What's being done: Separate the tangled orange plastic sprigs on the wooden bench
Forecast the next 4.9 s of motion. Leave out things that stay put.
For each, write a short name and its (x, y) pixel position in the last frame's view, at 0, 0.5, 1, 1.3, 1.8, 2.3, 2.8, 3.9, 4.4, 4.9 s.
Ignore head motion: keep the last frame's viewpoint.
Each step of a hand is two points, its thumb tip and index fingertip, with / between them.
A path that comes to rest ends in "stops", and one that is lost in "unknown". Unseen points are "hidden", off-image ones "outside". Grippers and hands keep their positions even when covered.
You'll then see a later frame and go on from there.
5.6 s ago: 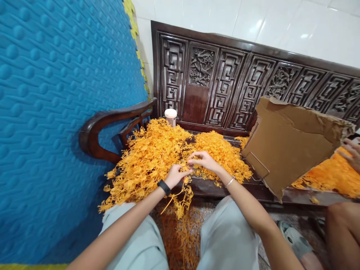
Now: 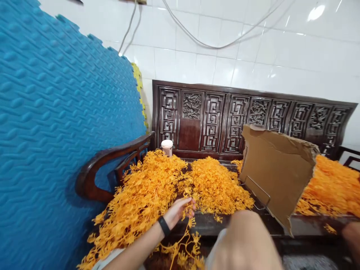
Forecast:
orange plastic branched sprig: (187, 238) (183, 234) (181, 223) (171, 222) (172, 218) (181, 221) (172, 224) (174, 220) (183, 220) (182, 229)
left hand: (192, 198)/(195, 203) (189, 198)/(192, 203) (185, 187)/(186, 191) (185, 185)/(184, 190) (186, 186)/(182, 193) (192, 184)/(191, 189) (184, 188)/(184, 193) (181, 184)/(182, 189) (190, 177)/(189, 182) (189, 196)/(189, 205)

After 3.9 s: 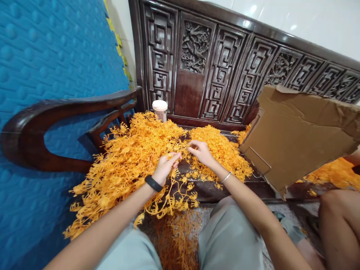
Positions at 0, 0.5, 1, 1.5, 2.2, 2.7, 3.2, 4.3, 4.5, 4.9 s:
orange plastic branched sprig: (173, 191) (183, 190) (184, 201) (172, 196) (175, 192) (178, 189) (186, 211) (178, 203) (179, 201) (175, 197)
left hand: (182, 154)/(182, 159) (192, 146)/(191, 152) (192, 167)/(192, 176) (187, 163)/(179, 172) (188, 159)/(186, 166) (194, 152)/(191, 157) (197, 176)/(193, 186) (179, 156)/(189, 167) (180, 155)/(189, 163) (189, 162)/(191, 170)
right hand: (187, 148)/(186, 150) (195, 138)/(195, 142) (221, 135)/(223, 131) (192, 151)/(188, 153) (192, 147)/(192, 151) (200, 138)/(199, 143) (232, 132)/(231, 131) (183, 171)/(175, 156) (181, 173)/(177, 163) (187, 154)/(188, 154)

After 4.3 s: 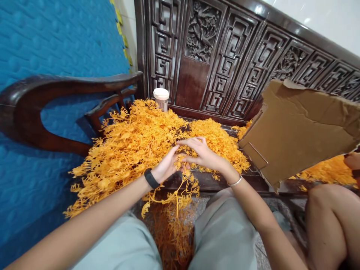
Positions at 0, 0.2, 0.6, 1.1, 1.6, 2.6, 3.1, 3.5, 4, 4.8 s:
orange plastic branched sprig: (177, 189) (178, 188) (174, 184) (177, 179) (186, 177) (199, 189) (196, 195) (184, 178) stops
left hand: (180, 145)/(189, 157) (181, 144)/(189, 153) (190, 151)/(191, 160) (196, 144)/(192, 153) (199, 143)/(195, 151) (212, 164)/(205, 174) (203, 165)/(209, 181) (186, 150)/(194, 153) (189, 146)/(191, 152) (196, 145)/(193, 152)
right hand: (183, 159)/(176, 144) (181, 162)/(177, 152) (188, 144)/(188, 144) (202, 129)/(205, 131) (203, 130)/(206, 129) (220, 121)/(221, 122) (221, 130)/(223, 127) (214, 128)/(210, 130) (198, 144)/(197, 143) (205, 130)/(204, 134)

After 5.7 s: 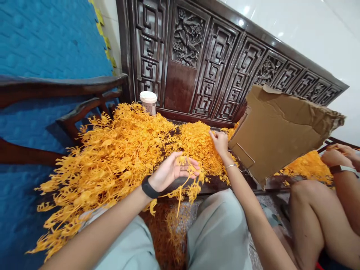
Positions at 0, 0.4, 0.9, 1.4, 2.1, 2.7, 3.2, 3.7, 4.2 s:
orange plastic branched sprig: (183, 182) (177, 177) (174, 182) (170, 187) (168, 182) (173, 190) (160, 186) (161, 184) (163, 183)
left hand: (183, 152)/(197, 164) (181, 150)/(183, 152) (182, 156)/(179, 159) (184, 155)/(174, 168) (180, 140)/(171, 151) (180, 156)/(176, 171) (149, 137)/(151, 160) (151, 137)/(153, 159) (146, 135)/(156, 156)
right hand: (211, 131)/(214, 140) (202, 139)/(200, 144) (185, 156)/(181, 152) (189, 152)/(184, 148) (178, 137)/(176, 139) (206, 128)/(204, 127) (181, 136)/(178, 143) (172, 160)/(173, 156) (173, 154)/(174, 153)

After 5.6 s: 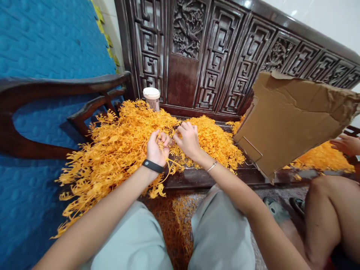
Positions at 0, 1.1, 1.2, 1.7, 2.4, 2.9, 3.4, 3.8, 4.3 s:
orange plastic branched sprig: (165, 168) (171, 171) (170, 171) (168, 171) (164, 172) (168, 179) (174, 175) (173, 193) (158, 184)
left hand: (159, 129)/(161, 141) (173, 152)/(177, 150) (171, 150)/(175, 147) (175, 149)/(175, 141) (170, 144)/(171, 151) (172, 146)/(172, 154) (176, 136)/(177, 143) (173, 154)/(171, 166) (158, 145)/(155, 156)
right hand: (175, 134)/(176, 138) (202, 123)/(201, 125) (195, 126)/(192, 135) (172, 157)/(178, 156) (179, 151)/(184, 157) (180, 146)/(188, 153) (184, 136)/(191, 144) (224, 120)/(222, 126) (216, 121)/(215, 127)

